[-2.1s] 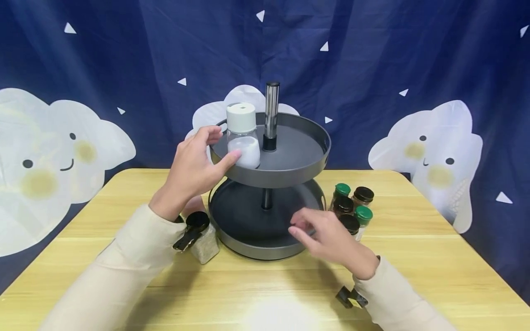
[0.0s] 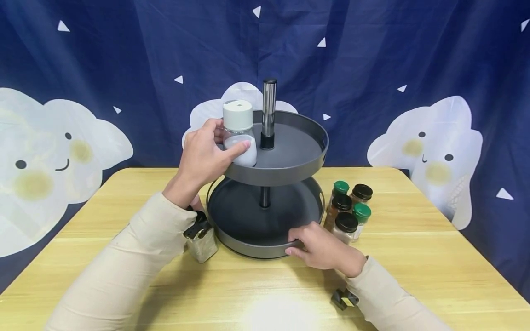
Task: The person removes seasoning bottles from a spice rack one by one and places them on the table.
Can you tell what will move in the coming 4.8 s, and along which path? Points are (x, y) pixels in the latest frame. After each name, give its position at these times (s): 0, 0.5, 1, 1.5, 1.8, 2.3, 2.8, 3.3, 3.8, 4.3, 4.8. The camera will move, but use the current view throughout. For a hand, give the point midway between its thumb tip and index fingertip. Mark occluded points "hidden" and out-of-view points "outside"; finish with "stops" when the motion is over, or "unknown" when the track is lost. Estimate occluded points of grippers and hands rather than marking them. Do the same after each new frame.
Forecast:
clear salt shaker with pale green cap: (239, 134) (236, 130) (230, 119) (226, 113) (225, 113) (220, 116) (213, 118) (210, 124) (202, 127) (190, 131) (186, 141)
left hand: (235, 134) (231, 127) (223, 115) (220, 110) (218, 110) (212, 111) (206, 111) (204, 117) (196, 120) (183, 123) (177, 131)

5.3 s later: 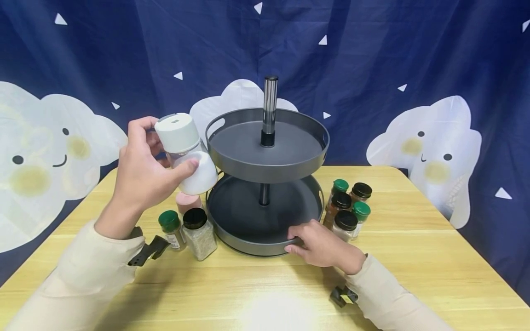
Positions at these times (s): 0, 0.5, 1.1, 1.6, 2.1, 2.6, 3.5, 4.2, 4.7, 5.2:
clear salt shaker with pale green cap: (186, 154) (183, 166) (182, 180) (176, 188) (176, 199) (173, 209) (168, 231) (173, 251) (175, 255) hidden
left hand: (176, 142) (178, 148) (177, 167) (172, 175) (172, 186) (172, 197) (171, 223) (174, 246) (176, 249) unknown

